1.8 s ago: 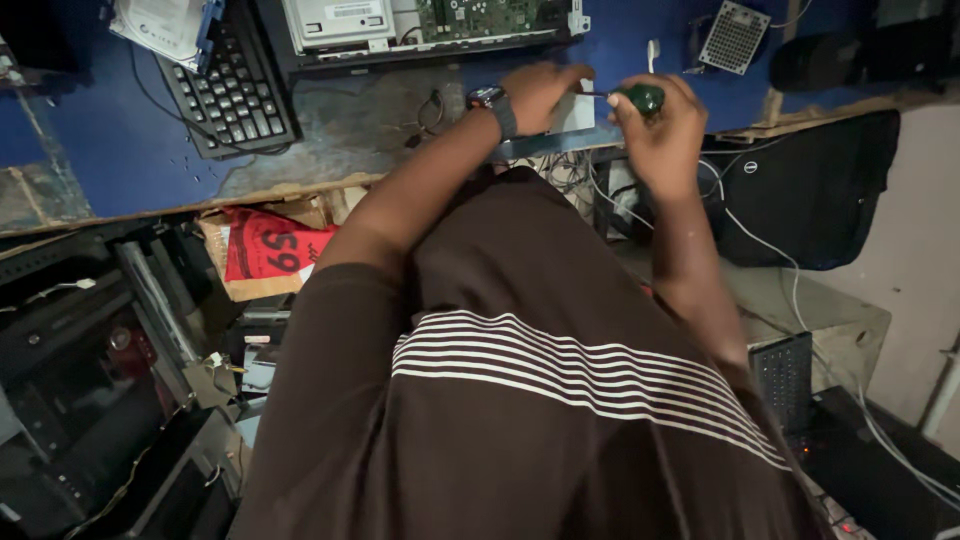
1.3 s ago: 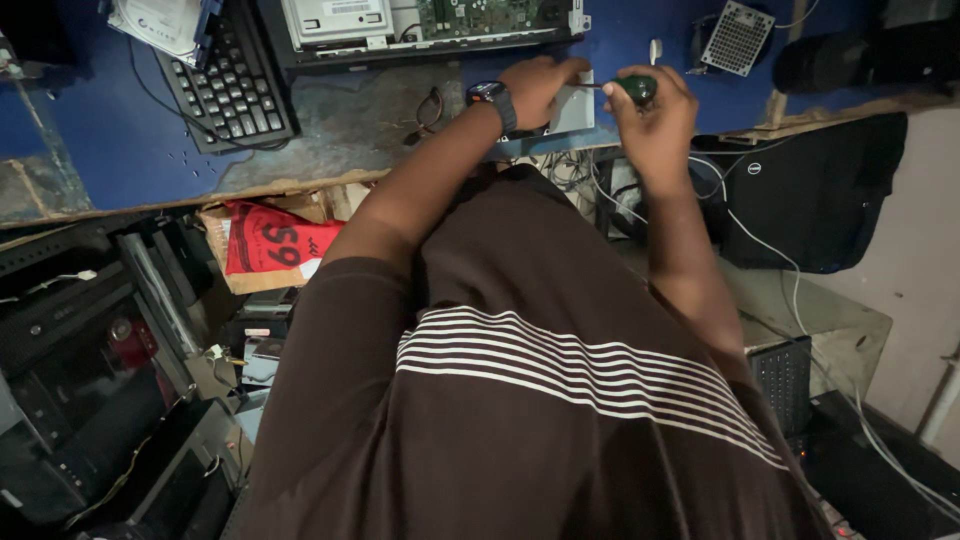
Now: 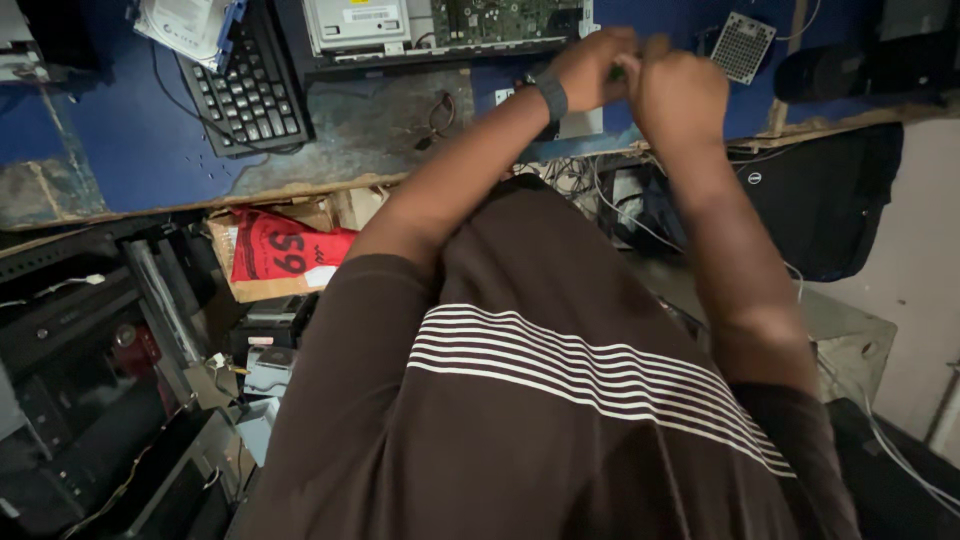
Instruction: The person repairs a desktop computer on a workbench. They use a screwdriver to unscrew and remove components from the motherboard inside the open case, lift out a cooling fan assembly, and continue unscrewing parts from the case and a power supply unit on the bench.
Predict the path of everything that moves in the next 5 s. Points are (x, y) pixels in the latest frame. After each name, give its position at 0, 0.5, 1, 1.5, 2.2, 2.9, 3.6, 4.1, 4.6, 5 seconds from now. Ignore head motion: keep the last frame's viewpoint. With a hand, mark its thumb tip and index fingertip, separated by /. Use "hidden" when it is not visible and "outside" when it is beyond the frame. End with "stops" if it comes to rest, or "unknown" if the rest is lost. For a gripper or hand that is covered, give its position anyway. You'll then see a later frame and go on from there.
green-handled screwdriver: (618, 71) (613, 83) (603, 56) (504, 145) (507, 157) (524, 162) (510, 164) (497, 169) (520, 166) (561, 160)
left hand: (638, 82)/(644, 58) (632, 98)/(650, 80) (605, 79)/(608, 53) (376, 144)/(372, 128) (227, 152)/(211, 137) unknown
right hand: (626, 55)/(656, 57) (633, 68)/(660, 79) (621, 65)/(640, 53) (516, 157)/(516, 139) (520, 166)/(521, 163) (538, 174)/(537, 175) (526, 178)/(518, 178) (513, 186)/(503, 182) (537, 180)/(519, 180) (583, 167)/(561, 178)

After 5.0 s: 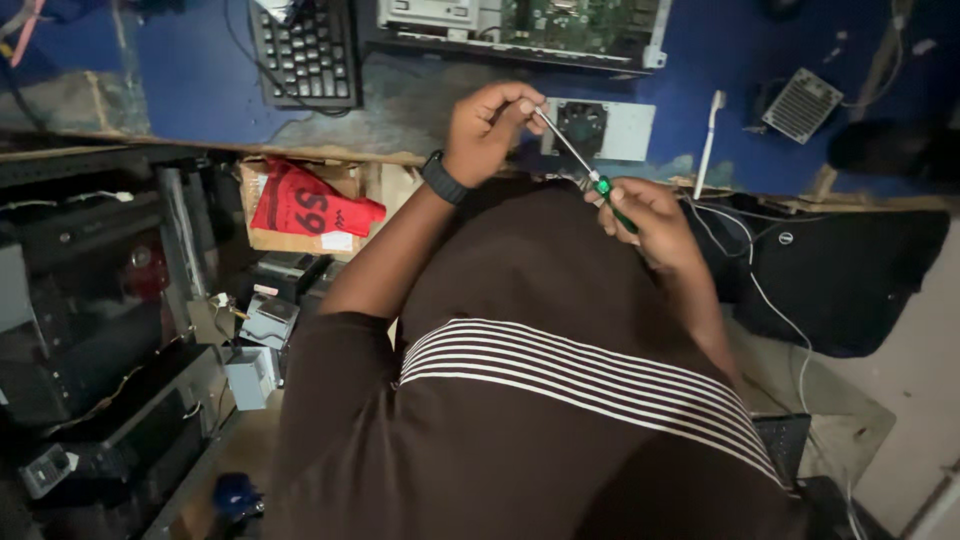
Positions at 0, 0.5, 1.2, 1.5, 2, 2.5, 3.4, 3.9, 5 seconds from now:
green-handled screwdriver: (597, 180) (661, 187) (672, 198) (676, 181) (686, 153) (669, 139) (662, 121) stops
left hand: (528, 103)/(539, 101) (593, 111)/(601, 89) (600, 149)/(606, 143) (610, 150)/(618, 147) (631, 131)/(635, 126) (631, 125)/(633, 122) (659, 133)/(659, 111) (666, 132)/(679, 105) (671, 140)/(682, 115)
right hand: (617, 192)/(593, 197) (684, 193)/(657, 205) (685, 205)/(672, 217) (691, 191)/(687, 193) (691, 168)/(699, 160) (676, 152)/(694, 153) (663, 103)/(702, 99) (676, 117)/(712, 116) (682, 105)/(716, 117)

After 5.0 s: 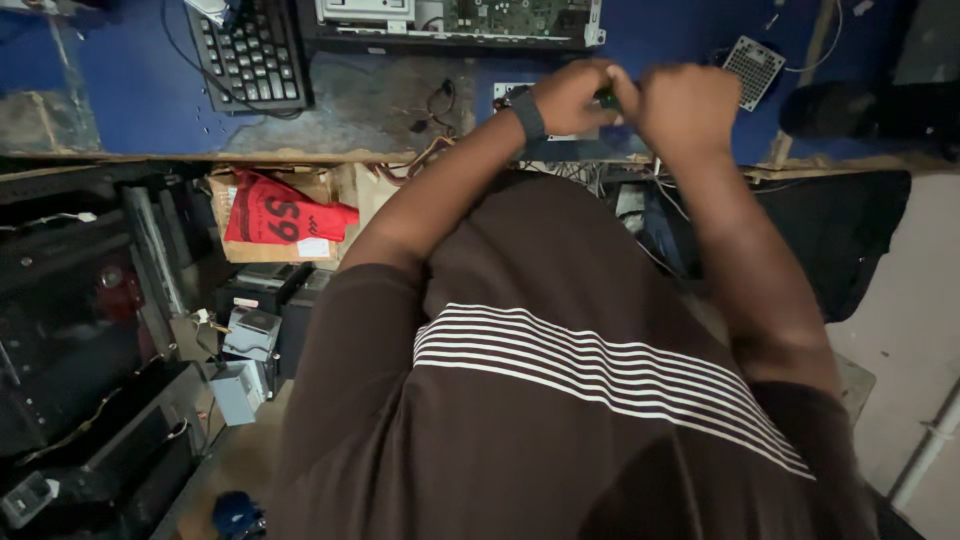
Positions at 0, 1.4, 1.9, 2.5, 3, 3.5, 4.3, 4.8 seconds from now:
green-handled screwdriver: (605, 96) (513, 125) (501, 146) (492, 150) (491, 148) (505, 163) (607, 183) (614, 107)
left hand: (620, 118)/(628, 92) (197, 106)/(186, 107) unknown
right hand: (622, 81)/(658, 90) (522, 146)/(520, 148) (509, 162)/(507, 167) (503, 168)/(503, 169) (497, 164)/(497, 169) (518, 171)/(510, 182) (613, 196)/(617, 207) (612, 118)/(620, 94)

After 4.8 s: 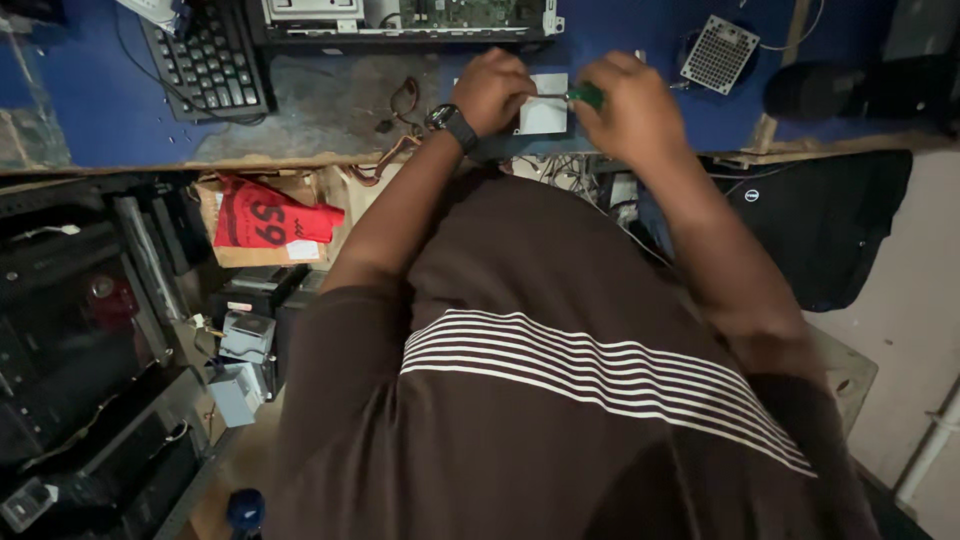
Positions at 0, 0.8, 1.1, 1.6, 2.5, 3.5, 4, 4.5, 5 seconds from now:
green-handled screwdriver: (578, 96) (544, 78) (530, 56) (539, 69) (549, 70) (485, 121) (505, 137) (502, 158) (477, 162)
left hand: (528, 97)/(533, 94) (519, 91)/(526, 77) (528, 83)/(537, 68) (547, 92)/(549, 54) (558, 83)/(565, 47) (462, 125)/(454, 73) unknown
right hand: (576, 107)/(583, 82) (539, 88)/(549, 56) (540, 91)/(542, 57) (554, 75)/(557, 59) (553, 67)/(588, 56) (506, 129)/(518, 106) (533, 152)/(525, 136) (522, 179)/(516, 163) (494, 175)/(496, 163)

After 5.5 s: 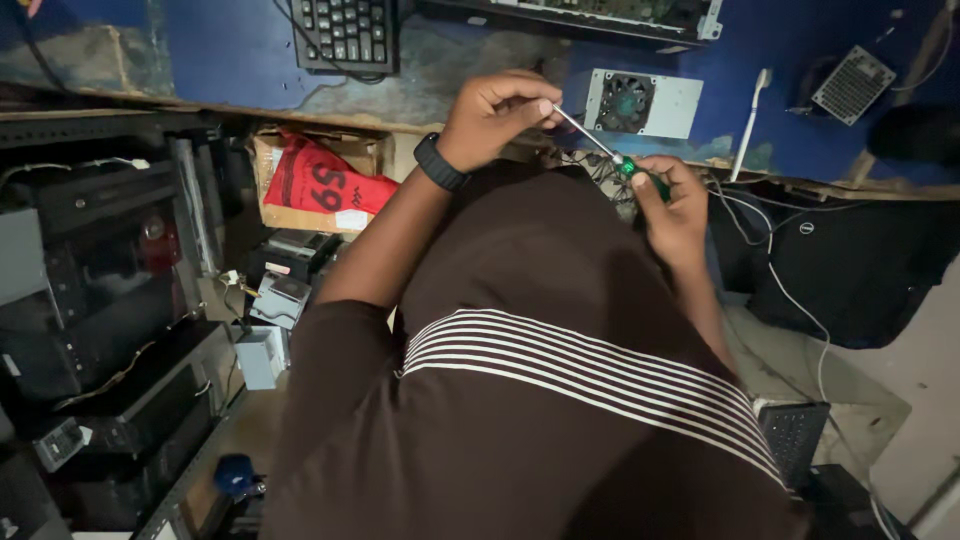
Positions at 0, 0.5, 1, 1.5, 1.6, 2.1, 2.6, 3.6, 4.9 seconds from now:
green-handled screwdriver: (622, 162) (646, 169) (705, 170) (701, 109) (699, 107) (691, 99) (691, 93) (709, 79) (704, 89)
left hand: (543, 107)/(555, 98) (570, 117)/(583, 102) (618, 136)/(624, 130) (638, 105)/(647, 99) (639, 104)/(646, 98) (641, 112)/(654, 92) (676, 105)/(685, 78) (686, 97)/(715, 47) (682, 96)/(698, 64)
right hand: (638, 178)/(639, 167) (667, 179)/(663, 178) (719, 180)/(727, 171) (693, 120)/(717, 100) (690, 118)/(713, 98) (670, 103)/(706, 89) (689, 89)/(722, 89) (718, 95)/(723, 82) (739, 109)/(751, 87)

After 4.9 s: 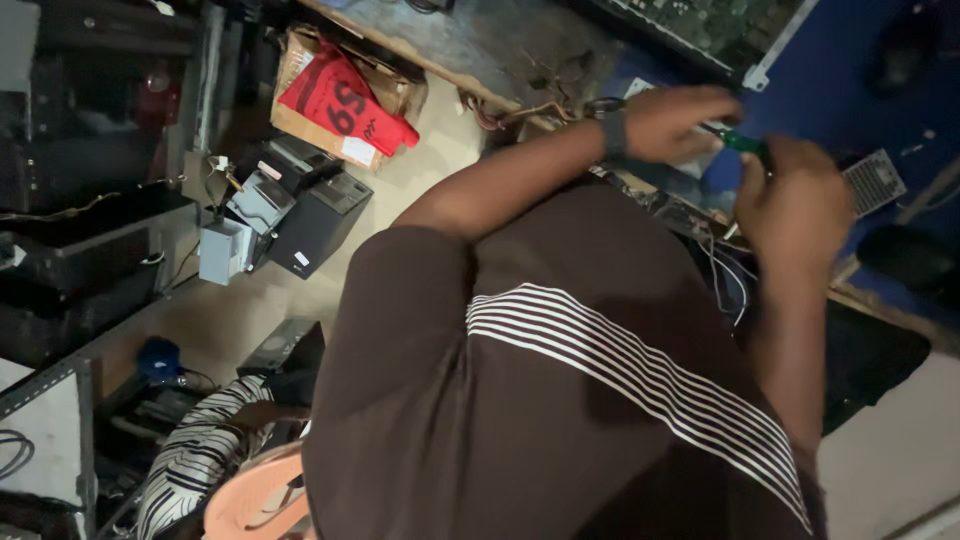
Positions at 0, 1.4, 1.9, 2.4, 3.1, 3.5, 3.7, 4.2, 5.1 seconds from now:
green-handled screwdriver: (729, 137) (673, 155) (646, 152) (663, 148) (589, 155) (585, 175) (588, 184) (597, 202) (660, 141)
left hand: (708, 139)/(734, 113) outside unknown
right hand: (754, 166)/(772, 149) (716, 188)/(708, 175) (691, 182)/(683, 170) (675, 197)/(669, 168) (593, 174)/(596, 164) (591, 196)/(589, 190) (594, 201)/(589, 198) (602, 218)/(600, 219) (644, 141)/(664, 123)

